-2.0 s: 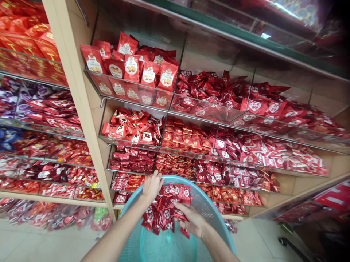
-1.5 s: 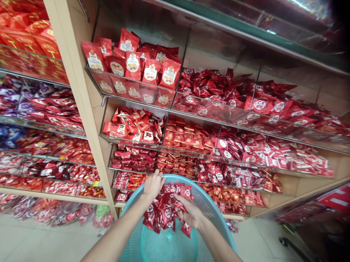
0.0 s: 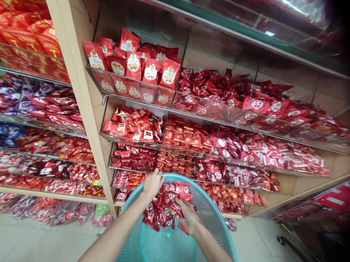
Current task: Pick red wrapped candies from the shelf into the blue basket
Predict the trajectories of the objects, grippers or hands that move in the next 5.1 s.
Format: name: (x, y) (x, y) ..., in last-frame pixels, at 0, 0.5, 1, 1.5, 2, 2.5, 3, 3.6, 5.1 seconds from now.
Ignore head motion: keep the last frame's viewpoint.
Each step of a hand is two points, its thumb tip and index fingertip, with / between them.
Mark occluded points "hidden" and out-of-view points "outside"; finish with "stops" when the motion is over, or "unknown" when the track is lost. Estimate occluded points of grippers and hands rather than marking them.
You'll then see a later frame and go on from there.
blue plastic basket: (177, 227) (176, 226) (175, 227) (175, 226) (173, 211) (172, 195) (171, 188) (171, 183) (172, 182)
handful of red wrapped candies: hidden hidden hidden hidden hidden hidden hidden (223, 86) (224, 76)
right hand: (175, 197)/(176, 200) (174, 194)/(175, 199) (192, 197)/(191, 197) (175, 184)/(170, 176) (192, 170)/(182, 162) (225, 82)/(225, 78) (210, 86)/(226, 75) (201, 93)/(218, 69) (223, 65)/(219, 57)

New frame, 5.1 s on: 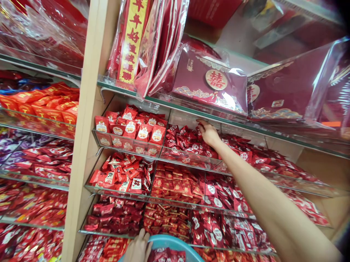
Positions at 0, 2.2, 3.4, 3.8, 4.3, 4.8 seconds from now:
blue plastic basket: (163, 251) outside outside outside stops
handful of red wrapped candies: (202, 132) hidden outside outside outside outside

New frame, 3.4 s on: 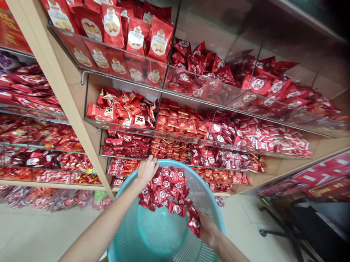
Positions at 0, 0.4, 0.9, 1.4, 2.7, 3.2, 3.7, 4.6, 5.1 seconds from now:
blue plastic basket: (166, 217) (165, 215) (165, 215) (165, 215) (166, 214) (166, 212) (168, 202) (166, 180) (166, 176)
handful of red wrapped candies: (188, 215) (189, 211) (188, 210) (189, 210) (183, 197) (183, 197) (183, 197) hidden hidden
right hand: (193, 204)/(191, 205) (193, 198)/(192, 199) (191, 195)/(192, 198) (196, 199)/(198, 193) (178, 236)/(171, 231) (177, 226)/(168, 216) (177, 223)/(169, 211) (179, 66)/(191, 48) (191, 61)/(198, 49)

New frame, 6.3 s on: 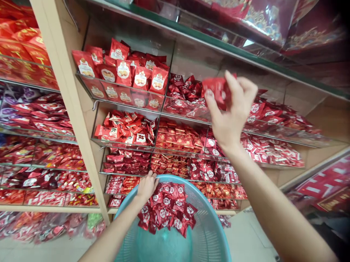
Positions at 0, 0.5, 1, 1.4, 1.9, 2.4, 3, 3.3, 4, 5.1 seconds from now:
blue plastic basket: (171, 227) (170, 225) (170, 226) (170, 228) (169, 229) (170, 229) (171, 229) (171, 229) (167, 215) (166, 193)
small bunch of red wrapped candies: (218, 90) (192, 202) (191, 200) (191, 208) (191, 208) hidden hidden hidden hidden hidden
red wrapped candy: hidden hidden hidden hidden hidden (180, 191) (177, 192) (196, 190) (190, 209) hidden
right hand: (211, 100)/(225, 76) (193, 199)/(195, 194) (193, 193)/(196, 194) (198, 192)/(198, 187) (201, 214)/(195, 206) (178, 202)/(175, 200) (170, 194)/(171, 203) (197, 193)/(199, 199) (189, 198)/(191, 215) (167, 107)/(172, 91)

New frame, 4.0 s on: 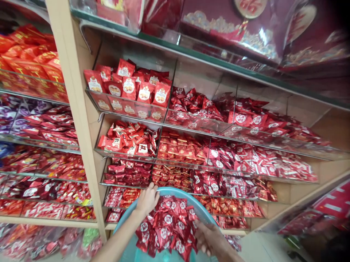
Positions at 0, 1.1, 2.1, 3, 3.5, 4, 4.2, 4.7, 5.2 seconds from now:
blue plastic basket: (168, 233) (167, 208) stops
right hand: (193, 214)/(195, 235) (170, 118)/(174, 103) (176, 102)/(186, 95) (175, 105)/(184, 101) (184, 105)/(188, 100) (183, 102)/(185, 98) (182, 106)/(185, 106) (183, 102)/(187, 104) (180, 114)/(179, 106)

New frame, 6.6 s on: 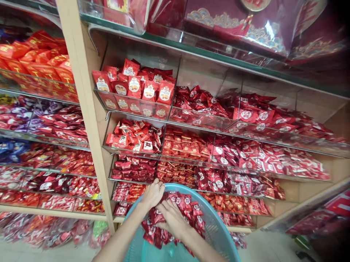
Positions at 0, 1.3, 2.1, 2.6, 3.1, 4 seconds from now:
blue plastic basket: (178, 231) (179, 233) (173, 209) (172, 203) stops
right hand: (157, 226)/(156, 211) (161, 207)/(161, 204) (196, 137)/(193, 138) (175, 111)/(177, 100) unknown

